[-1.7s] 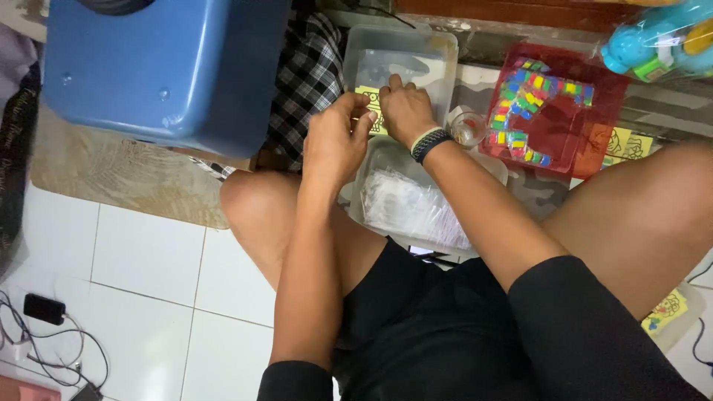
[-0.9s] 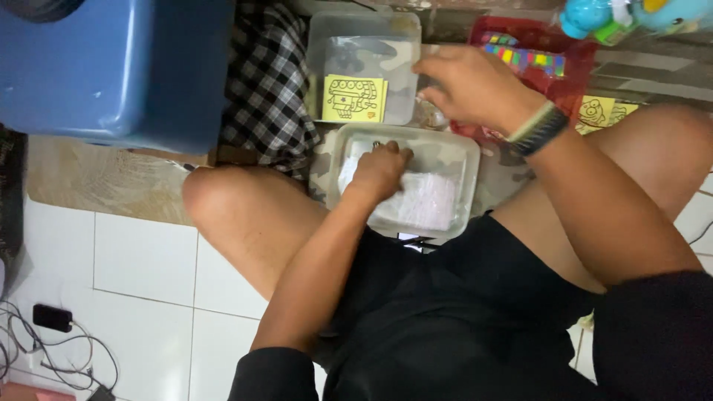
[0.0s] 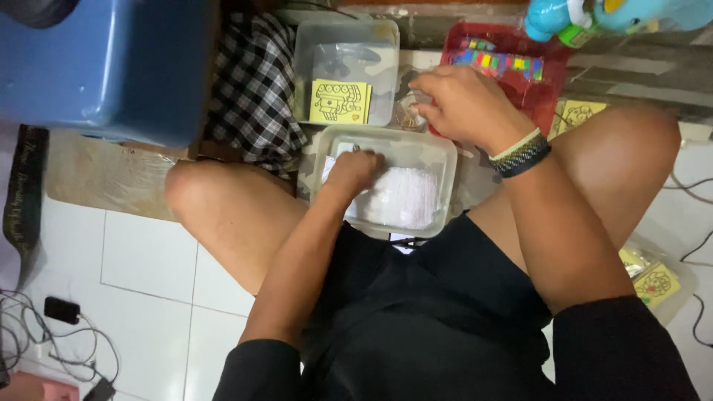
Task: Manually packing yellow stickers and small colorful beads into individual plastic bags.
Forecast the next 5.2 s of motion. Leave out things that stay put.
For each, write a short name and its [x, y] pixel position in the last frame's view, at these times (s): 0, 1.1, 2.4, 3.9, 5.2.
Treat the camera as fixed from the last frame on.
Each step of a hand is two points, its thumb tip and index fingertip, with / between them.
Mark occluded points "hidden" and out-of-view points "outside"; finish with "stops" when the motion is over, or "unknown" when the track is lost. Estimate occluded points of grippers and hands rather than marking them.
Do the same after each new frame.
yellow sticker with tank drawing: [339, 102] [339, 102] [339, 102] [339, 102] [398, 60]
clear plastic bag: hidden hidden [376, 142] [270, 63] [380, 147]
left hand: [378, 167]/[374, 166] [367, 173]/[374, 172] [368, 139]/[371, 129] [267, 83]/[263, 79] [366, 137]/[367, 134]
right hand: [421, 107]/[416, 85] [415, 132]/[406, 115] [387, 110]/[385, 105] [345, 89]/[347, 85] [433, 39]/[437, 37]

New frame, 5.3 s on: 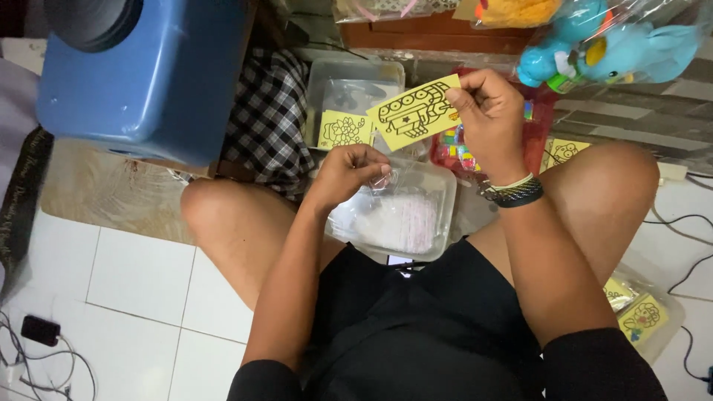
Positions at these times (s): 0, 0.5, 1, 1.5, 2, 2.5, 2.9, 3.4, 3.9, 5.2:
yellow sticker with tank drawing: [417, 111] [418, 112] [407, 146] [389, 161] [376, 178] [370, 169] [372, 172] [377, 165] [356, 133] [390, 148]
clear plastic bag: [397, 180] [397, 176] [395, 174] [391, 166] [380, 169] [373, 153] [374, 159] [379, 155] [356, 117] [395, 135]
left hand: [384, 170]/[385, 169] [381, 171]/[386, 163] [387, 174]/[386, 166] [389, 171]/[379, 171] [382, 162]/[379, 155] [374, 148]/[370, 143] [377, 153]/[373, 146] [376, 150]/[375, 141] [347, 141]/[346, 133] [379, 151]/[375, 148]
right hand: [450, 94]/[454, 93] [450, 93]/[458, 92] [419, 120]/[425, 120] [396, 137]/[398, 135] [391, 147]/[395, 153] [411, 312]/[419, 318] [436, 159]/[449, 190] [401, 150]/[405, 152] [478, 99]/[482, 104] [460, 109]/[458, 106]

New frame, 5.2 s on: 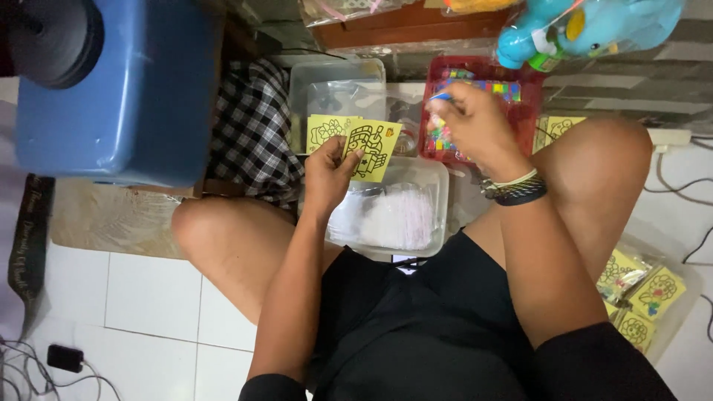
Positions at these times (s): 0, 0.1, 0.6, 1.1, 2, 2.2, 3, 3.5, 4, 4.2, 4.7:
yellow sticker with tank drawing: [371, 149] [370, 149] [377, 157] [371, 163] [373, 150] [372, 148] [375, 147] [381, 151] [371, 145] [348, 133] [351, 138]
clear plastic bag: [374, 136] [375, 135] [384, 145] [375, 150] [379, 138] [380, 136] [381, 135] [386, 139] [374, 128] [348, 118] [351, 122]
small packet of colorful beads: [441, 102] [429, 114] [400, 143] [387, 148] [419, 114] [425, 108] [400, 127] [397, 142] [385, 140] [361, 125] [361, 132]
left hand: [360, 153]/[356, 151] [359, 152]/[357, 150] [369, 161]/[367, 155] [363, 165]/[359, 157] [361, 157]/[356, 149] [360, 155]/[357, 148] [364, 154]/[360, 144] [369, 157]/[367, 148] [360, 152]/[357, 142] [338, 140]/[338, 134] [342, 141]/[338, 138]
right hand: [434, 104]/[432, 101] [421, 114]/[417, 117] [399, 147]/[405, 148] [387, 151]/[386, 152] [428, 109]/[420, 100] [423, 105]/[427, 96] [407, 127]/[401, 120] [408, 132]/[400, 126] [398, 123]/[389, 101] [402, 136]/[409, 136] [401, 159]/[395, 155]

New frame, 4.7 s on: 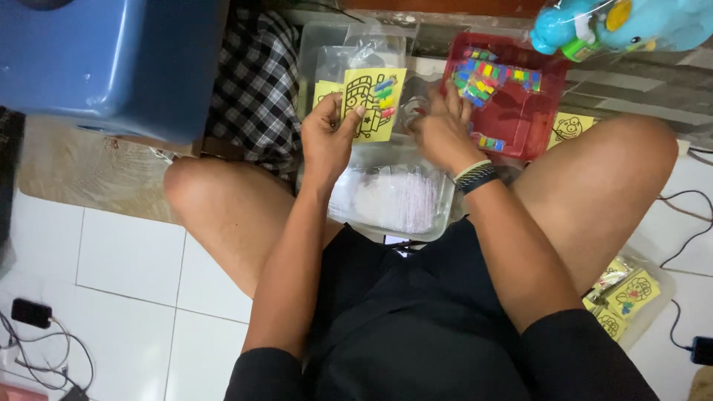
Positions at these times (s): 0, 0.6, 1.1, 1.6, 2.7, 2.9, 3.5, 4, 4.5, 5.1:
yellow sticker with tank drawing: [372, 105] [375, 107] [377, 110] [407, 129] [401, 130] [404, 130] [403, 125] [382, 128] [395, 130] [390, 120]
clear plastic bag: [374, 87] [379, 87] [380, 91] [415, 116] [407, 115] [406, 117] [410, 102] [384, 107] [395, 126] [390, 118]
small packet of colorful beads: [384, 99] [388, 101] [389, 105] [420, 128] [417, 125] [419, 133] [412, 141] [396, 139] [409, 135] [407, 128]
thin wooden stick: hidden hidden [464, 93] [452, 75] [406, 99] hidden hidden hidden hidden hidden
left hand: [362, 108]/[359, 104] [368, 110]/[365, 107] [363, 115]/[362, 103] [390, 133]/[389, 125] [395, 131]/[389, 122] [395, 127]/[386, 93] [380, 118]/[359, 69] [372, 116]/[367, 85] [374, 114]/[375, 110] [368, 110]/[363, 120]
right hand: [416, 135]/[409, 130] [414, 121]/[413, 117] [447, 89]/[448, 81] [459, 78]/[476, 64] [420, 94]/[419, 100] [419, 96]/[418, 101] [441, 75]/[432, 94] [415, 110]/[416, 68] [406, 112]/[413, 105] [411, 102]/[416, 105]

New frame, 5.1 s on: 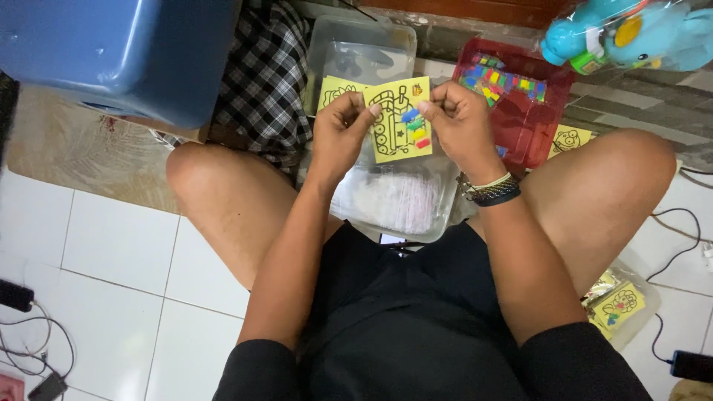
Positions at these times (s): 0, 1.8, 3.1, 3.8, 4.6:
left hand: [377, 108]/[372, 117] [389, 162]/[385, 152] [384, 171]/[387, 156] [370, 153]/[374, 148] [379, 174]/[386, 149]

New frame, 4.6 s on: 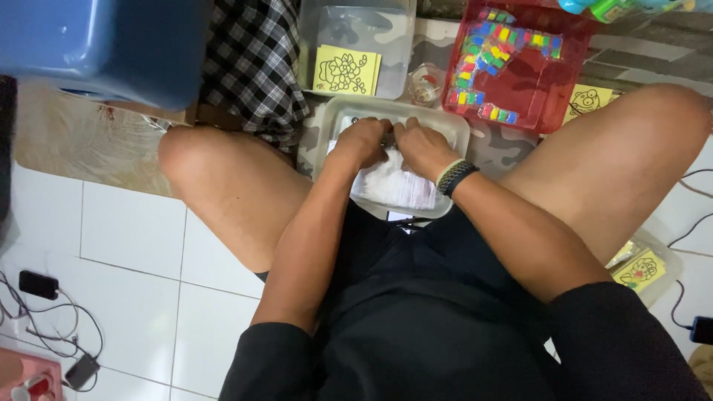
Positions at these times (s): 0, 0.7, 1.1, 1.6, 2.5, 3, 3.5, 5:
clear plastic bag: [389, 143] [400, 130] [403, 134] [407, 136] [403, 128] [408, 119] [406, 99] [399, 80]
left hand: [384, 157]/[390, 131] [381, 139]/[387, 133] [397, 140]/[401, 141] [400, 138]/[407, 141] [398, 130]/[398, 130] [404, 124]/[408, 117] [392, 117]/[396, 107] [381, 98]/[383, 89]
right hand: [406, 163]/[405, 138] [410, 124]/[407, 122] [412, 130]/[411, 121] [416, 129]/[417, 124] [411, 108]/[415, 109] [412, 106]/[414, 99] [418, 73]/[421, 41] [416, 86]/[418, 60]

